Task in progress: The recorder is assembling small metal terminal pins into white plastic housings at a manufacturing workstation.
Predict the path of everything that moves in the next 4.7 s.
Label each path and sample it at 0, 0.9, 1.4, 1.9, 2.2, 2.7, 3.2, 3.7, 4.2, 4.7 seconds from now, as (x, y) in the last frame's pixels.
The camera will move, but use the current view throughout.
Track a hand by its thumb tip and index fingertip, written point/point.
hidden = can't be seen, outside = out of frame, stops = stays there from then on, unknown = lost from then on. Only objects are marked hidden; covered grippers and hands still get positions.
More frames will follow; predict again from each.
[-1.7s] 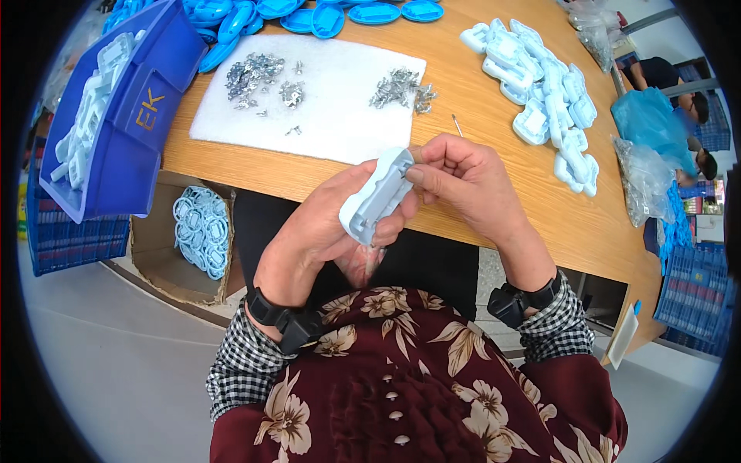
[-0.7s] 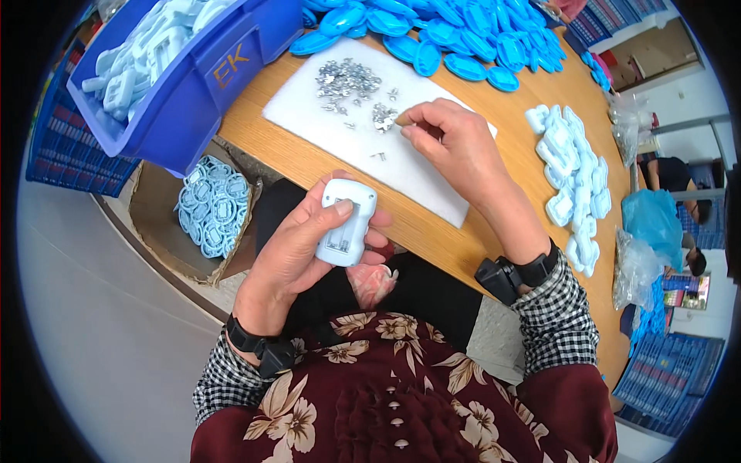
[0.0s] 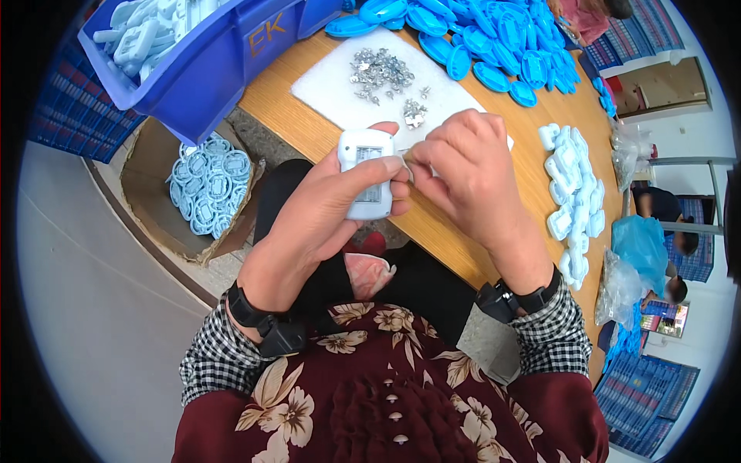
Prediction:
pale blue-white plastic housing: (367, 174) (440, 232) (441, 236) (450, 254) (451, 256) (439, 256) (421, 236) (288, 12) hidden hidden
small metal terminal: (406, 162) (464, 212) (473, 227) hidden hidden hidden hidden hidden hidden hidden
left hand: (391, 163)/(392, 135) (439, 188)/(470, 206) (440, 195)/(464, 213) (457, 233)/(462, 207) (451, 237)/(462, 211) (451, 229)/(466, 250) (440, 206)/(473, 234) outside (463, 115)/(463, 90) (450, 225)/(451, 217)
right hand: (418, 167)/(424, 161) (472, 220)/(477, 214) (475, 232)/(481, 216) (482, 228)/(469, 223) (480, 236)/(470, 228) (471, 247)/(468, 232) (511, 242)/(509, 225) (538, 265)/(532, 259) (540, 272)/(536, 267) (567, 245)/(576, 238)

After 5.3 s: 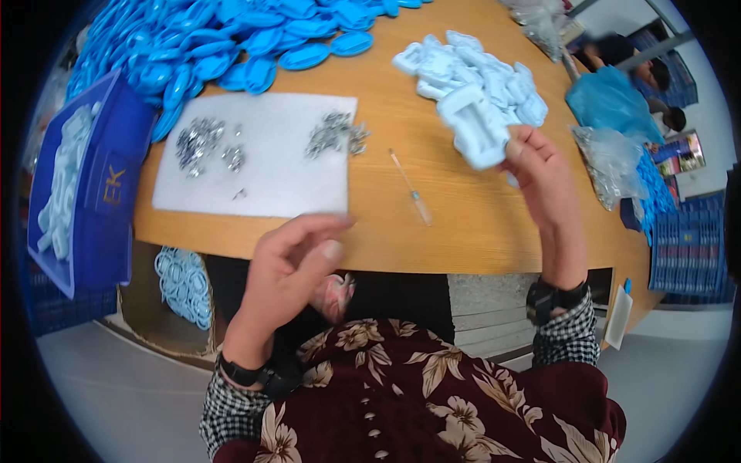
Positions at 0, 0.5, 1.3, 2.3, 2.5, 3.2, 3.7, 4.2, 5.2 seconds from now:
pale blue-white plastic housing: (476, 126) (285, 227) (314, 207) (322, 226) (325, 230) (300, 197) (341, 240) (338, 231) (339, 233)
small metal spring terminal: hidden hidden (353, 207) (335, 206) (334, 206) (335, 221) (362, 233) (360, 216) (350, 209)
left hand: (333, 246)/(342, 221) (278, 214)/(300, 183) (338, 206)/(333, 170) (285, 193)/(339, 180) (290, 195)/(340, 183) (251, 189)/(282, 143) (326, 225)/(357, 206) (314, 213)/(349, 207) (317, 212)/(353, 207)
right hand: (507, 146)/(493, 137) (381, 160)/(386, 148) (367, 209)/(365, 197) (347, 212)/(349, 200) (350, 211)/(351, 202) (346, 216)/(329, 217) (373, 235)/(369, 230) (372, 219)/(376, 207) (360, 213)/(367, 205)

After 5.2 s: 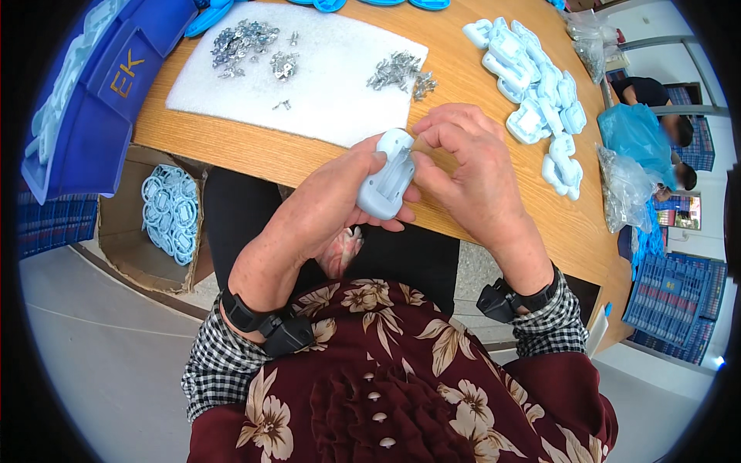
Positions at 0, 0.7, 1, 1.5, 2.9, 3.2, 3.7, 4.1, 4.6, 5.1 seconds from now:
pale blue-white plastic housing: (388, 174) (386, 175) (386, 176) (389, 175) (394, 174) (391, 175) (391, 181) (396, 200) (358, 182) (343, 210)
left hand: (375, 143)/(405, 151) (375, 150)/(395, 135) (378, 152)/(397, 137) (383, 154)/(399, 136) (382, 156)/(398, 135) (376, 153)/(398, 137) (377, 160)/(399, 138) (383, 176)/(398, 139) (361, 147)/(400, 146) (340, 166)/(385, 172)
right hand: (420, 157)/(431, 150) (414, 159)/(424, 157) (412, 161)/(425, 159) (409, 159)/(420, 156) (424, 152)/(432, 148) (426, 138)/(434, 129) (411, 148)/(410, 148) (415, 159)/(413, 172) (399, 174)/(391, 149) (394, 181)/(388, 161)

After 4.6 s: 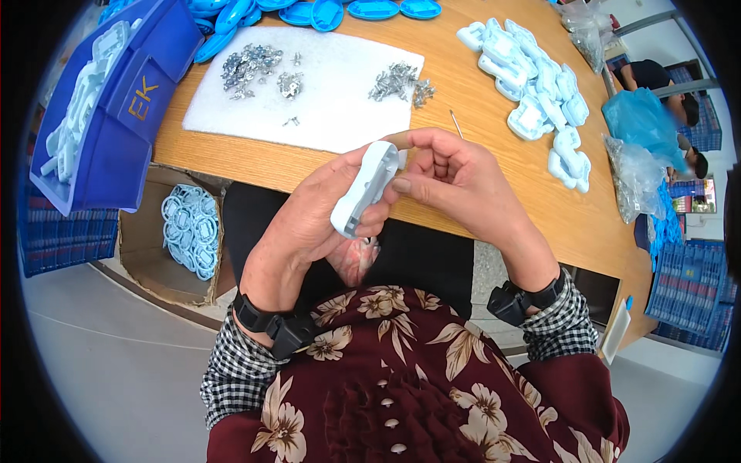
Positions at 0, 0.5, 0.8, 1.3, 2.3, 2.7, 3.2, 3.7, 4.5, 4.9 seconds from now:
pale blue-white plastic housing: (365, 189) (352, 215) (253, 199) (289, 172) (330, 148) (328, 148) (337, 156) (342, 164) (352, 156) (349, 149)
small metal spring terminal: hidden hidden hidden (416, 88) (388, 115) stops
small metal terminal: hidden hidden hidden hidden hidden hidden hidden (296, 91) (334, 64) (360, 120)
left hand: (364, 155)/(402, 153) (344, 173)/(389, 178) (225, 168)/(264, 146) (283, 150)/(308, 119) (294, 113)/(349, 112) (297, 110)/(354, 105) (340, 130)/(378, 124) (352, 138)/(390, 139) (331, 113)/(381, 121) (328, 105)/(376, 111)
right hand: (402, 179)/(394, 156) (397, 185)/(390, 167) (369, 82)/(370, 72) (424, 96)/(428, 87) (398, 123)/(395, 110) (377, 87)/(372, 73) (323, 69)/(322, 61) (302, 88)/(297, 77) (335, 68)/(345, 65) (369, 124)/(375, 117)

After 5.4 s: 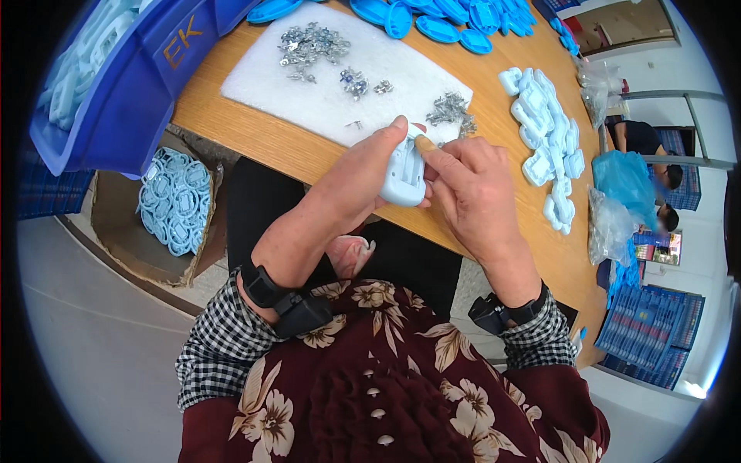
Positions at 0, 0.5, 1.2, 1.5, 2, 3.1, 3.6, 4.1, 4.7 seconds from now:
pale blue-white plastic housing: (404, 166) (407, 184) (387, 188) (378, 199) (233, 178) hidden hidden hidden hidden
pale blue-white plastic housing: (537, 167) (537, 167) (537, 167) (537, 167) (537, 167) (536, 166) (530, 179) (377, 184) (381, 189)
left hand: (398, 118)/(433, 135) (408, 148)/(421, 142) (400, 161)/(424, 146) (385, 156)/(424, 185) (192, 63)/(301, 43) (394, 201)/(398, 188) (452, 200)/(453, 197) (391, 176)/(397, 159) (399, 179)/(407, 158)
right hand: (441, 173)/(435, 152) (440, 156)/(426, 149) (438, 176)/(428, 157) (417, 179)/(408, 168) (458, 179)/(445, 175) (527, 180)/(528, 176) (529, 216)/(528, 211) (480, 154)/(482, 150) (471, 156)/(476, 149)

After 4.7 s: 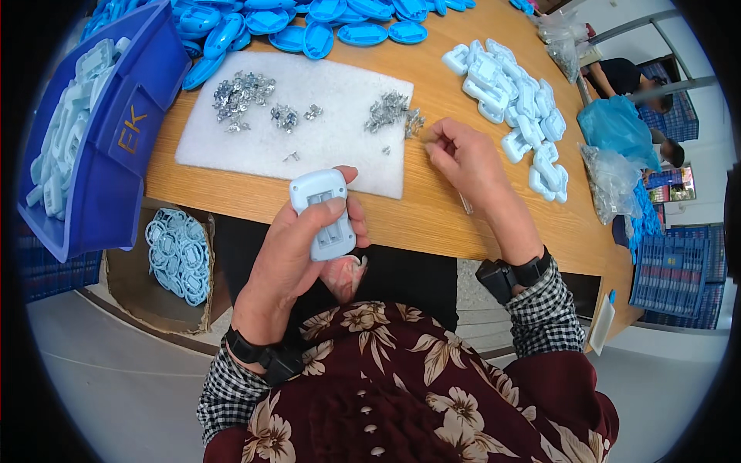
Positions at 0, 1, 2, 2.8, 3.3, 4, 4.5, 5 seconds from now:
pale blue-white plastic housing: (323, 214) (331, 222) (309, 217) (305, 241) (293, 228) (333, 229) stops
small metal spring terminal: (424, 142) (430, 150) (359, 190) (368, 192) (354, 216) (371, 187) (366, 188) hidden
left hand: (337, 201)/(351, 174) (343, 202)/(355, 178) (353, 198)/(344, 164) (290, 162)/(358, 163) (267, 166)/(309, 126) (330, 182)/(364, 176) (334, 184)/(366, 180) (332, 186)/(367, 190)
right hand: (429, 151)/(434, 142) (435, 153)/(436, 141) (370, 196)/(377, 188) (379, 199)/(382, 192) (362, 217)/(356, 217) (381, 194)/(386, 182) (376, 195)/(381, 184) (385, 204)/(377, 187)

